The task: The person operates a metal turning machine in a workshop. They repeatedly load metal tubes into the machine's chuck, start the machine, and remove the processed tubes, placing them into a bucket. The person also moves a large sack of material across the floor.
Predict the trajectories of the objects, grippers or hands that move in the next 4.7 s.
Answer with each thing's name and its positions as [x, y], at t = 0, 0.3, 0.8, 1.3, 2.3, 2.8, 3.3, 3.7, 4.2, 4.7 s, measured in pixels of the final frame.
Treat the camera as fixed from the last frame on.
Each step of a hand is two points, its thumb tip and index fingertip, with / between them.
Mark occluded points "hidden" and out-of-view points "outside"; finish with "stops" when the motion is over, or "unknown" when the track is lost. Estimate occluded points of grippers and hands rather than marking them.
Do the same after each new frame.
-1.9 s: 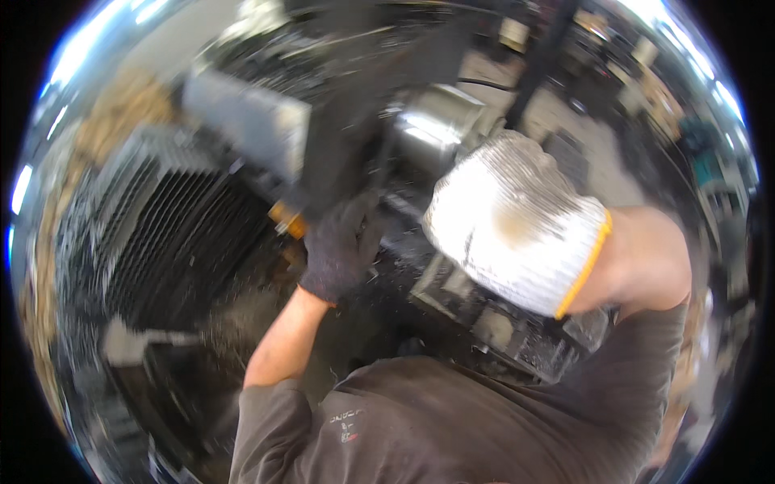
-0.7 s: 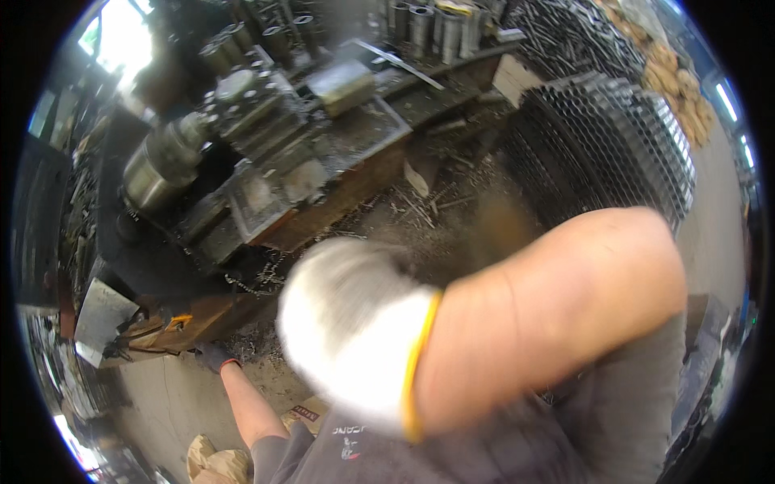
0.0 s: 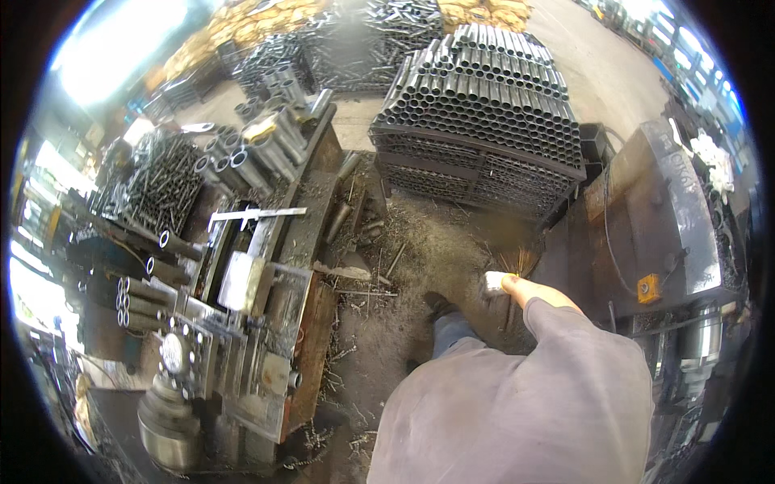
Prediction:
steel tube: hidden hidden hidden hidden [267, 398] [219, 420] stops
steel tube: hidden hidden hidden hidden [292, 355] [272, 365] [252, 374] stops
steel tube: hidden hidden hidden hidden [168, 375] [168, 375] [168, 375] [168, 375] [171, 367] [187, 347]
tangle of metal shavings: hidden hidden hidden hidden hidden hidden [198, 372] [144, 355] hidden hidden
left hand: [299, 432]/[285, 435] [359, 383]/[348, 384] [419, 234]/[410, 238] [417, 247]/[408, 255] [300, 367]/[278, 371] [238, 395]/[232, 400] [264, 409]/[235, 414] [288, 458]/[273, 464] [190, 392]/[162, 383] [175, 371]/[161, 368]
right hand: [484, 299]/[488, 295] [472, 209]/[470, 210] [461, 106]/[460, 104] [455, 99]/[455, 100] [317, 369]/[294, 366] [287, 371]/[262, 358] [184, 372]/[183, 357] [105, 331]/[105, 321] [192, 364]/[190, 352] [198, 331]/[200, 339]

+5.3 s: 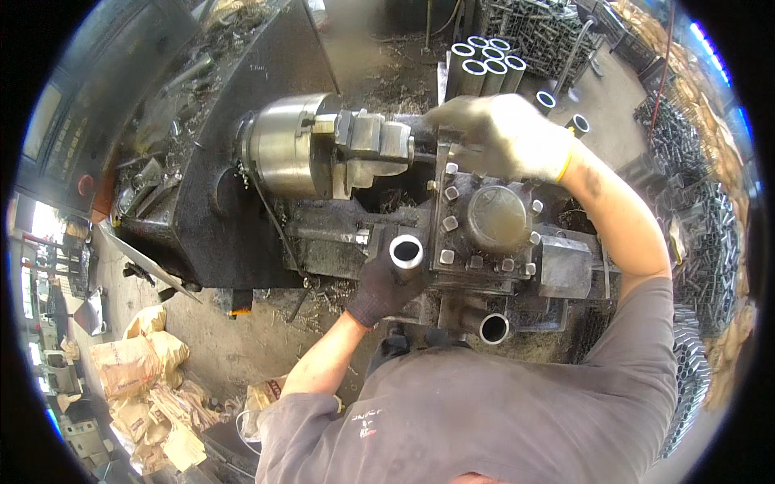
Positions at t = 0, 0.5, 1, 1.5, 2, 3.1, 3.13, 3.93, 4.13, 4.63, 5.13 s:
steel tube: [404, 259] [465, 139] [436, 153] [413, 146] [413, 146] hidden hidden hidden hidden hidden hidden
steel tube: [466, 159] [479, 167] [475, 159] [471, 153] [604, 157] [368, 483] outside outside outside stops
left hand: [426, 282]/[410, 251] [349, 224]/[346, 206] [230, 322]/[246, 320] [231, 314]/[241, 315] [128, 147]/[107, 136] [397, 424]/[390, 412] [390, 430]/[383, 419] outside outside outside outside
right hand: [463, 147]/[438, 121] [503, 153]/[503, 138] [463, 171]/[459, 158] [484, 162]/[486, 155] [596, 155]/[609, 147] [391, 471]/[377, 466] [381, 479]/[364, 476] outside outside outside outside

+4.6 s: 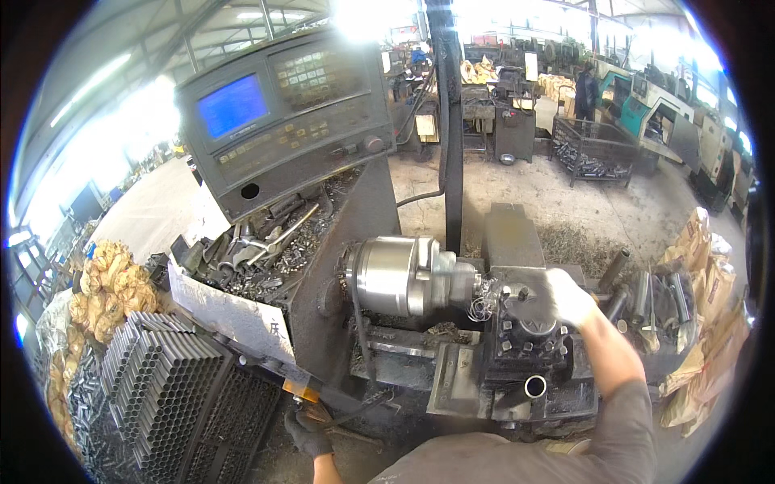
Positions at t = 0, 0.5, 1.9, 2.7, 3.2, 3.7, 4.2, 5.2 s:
steel tube: [521, 393] [521, 393] [521, 393] [521, 393] [511, 394] [503, 268] [471, 280] [482, 284]
steel tube: [477, 286] [477, 286] [552, 244] hidden hidden hidden hidden hidden
tangle of metal shavings: [484, 299] [509, 244] hidden hidden hidden hidden hidden hidden
left hand: [301, 414]/[292, 413] [317, 412]/[316, 410] [476, 285]/[477, 260] [453, 305]/[453, 274] [405, 405]/[399, 401] [324, 416]/[317, 412] [285, 401]/[299, 405] [355, 179]/[333, 149]
right hand: [516, 312]/[517, 290] [525, 233]/[521, 232] [549, 275]/[549, 256] [617, 441]/[623, 441] [507, 394]/[509, 367] [533, 271]/[532, 264] [471, 284]/[457, 266] [611, 427]/[614, 412]

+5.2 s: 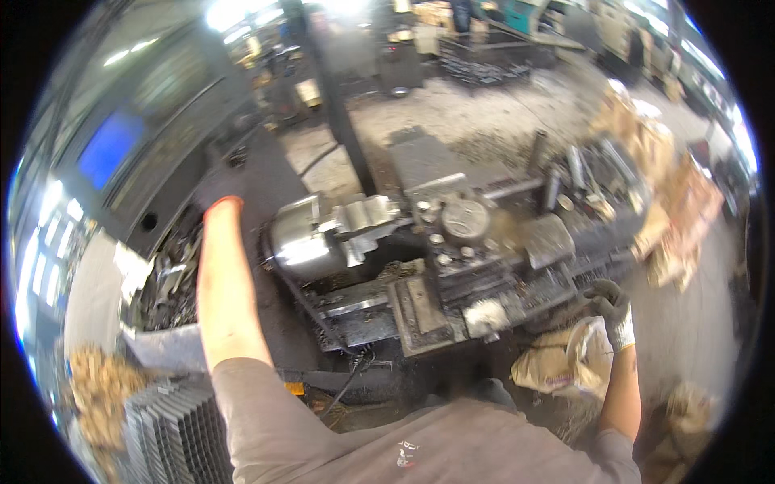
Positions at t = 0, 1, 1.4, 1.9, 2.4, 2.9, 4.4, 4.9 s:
tan paper sack of tubes: [562, 362] [576, 368] [568, 367] [590, 366] [594, 372] stops
left hand: [239, 165]/[209, 146] [564, 356]/[544, 365] [525, 367]/[517, 374] [582, 342]/[578, 337] [582, 363]/[577, 355] [460, 369]/[457, 359] unknown
right hand: [600, 303]/[595, 288] [582, 403]/[585, 399] [597, 393]/[594, 401] [593, 385]/[590, 397] [538, 467]/[535, 471] outside unknown

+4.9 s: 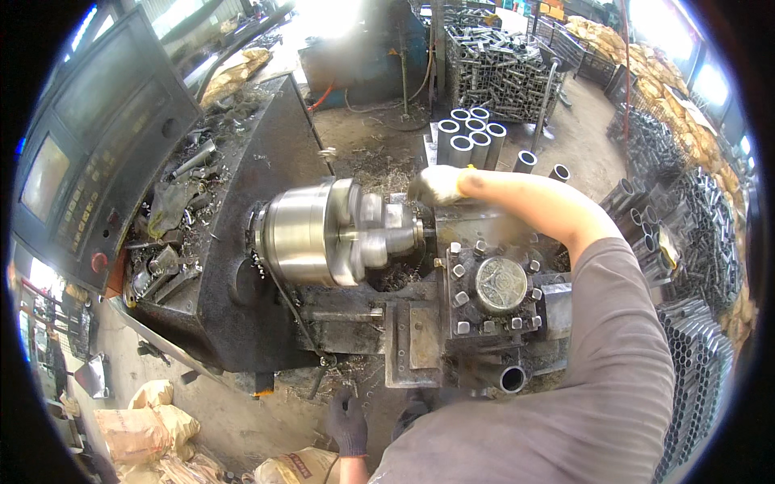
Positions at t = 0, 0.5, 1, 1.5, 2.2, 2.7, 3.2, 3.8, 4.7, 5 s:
steel tube: [420, 232] [418, 230] [454, 227] [491, 234] [491, 234] [491, 234] [491, 234] [559, 210] [466, 440] outside
steel tube: [501, 378] [501, 378] [501, 378] [495, 378] [458, 202] [441, 230] [418, 223] [424, 224] [424, 224] hidden
left hand: [358, 397]/[352, 390] [405, 320]/[393, 289] [417, 221]/[416, 204] [473, 395]/[473, 364] [387, 326]/[373, 308] [248, 397]/[265, 398] [243, 393]/[258, 399] [142, 241]/[117, 221] outside outside
right hand: [423, 205]/[415, 199] [425, 240]/[428, 234] [481, 233]/[478, 231] [538, 220]/[535, 199] [494, 222]/[499, 202] [468, 244]/[466, 228] [438, 229]/[418, 207] [551, 220]/[560, 206] [468, 454]/[451, 434] outside

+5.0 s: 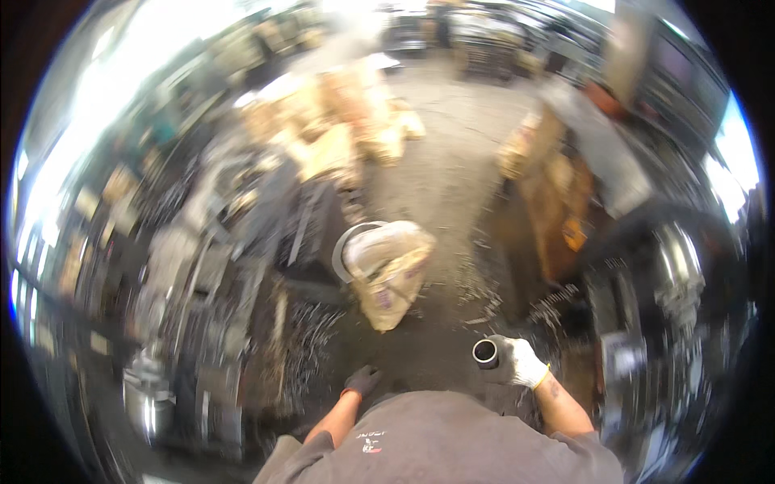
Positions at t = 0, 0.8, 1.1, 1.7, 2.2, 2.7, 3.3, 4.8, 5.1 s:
steel tube: [488, 359] [226, 335] [217, 334] [217, 334] [217, 334] [217, 334] [217, 334] [174, 335] [177, 348]
steel tube: hidden [162, 353] [162, 353] [162, 353] [162, 353] [169, 348] [270, 220] hidden hidden
left hand: [377, 374]/[372, 370] outside outside outside [328, 463]/[328, 464] [327, 444]/[330, 447] [352, 472]/[356, 473] outside outside
right hand: [480, 373]/[483, 349] [231, 344]/[219, 331] [217, 312]/[211, 313] [167, 344]/[165, 351] [160, 306]/[162, 305] [184, 335]/[187, 340] [287, 235]/[294, 232] [176, 309]/[176, 307] [177, 340]/[178, 342]

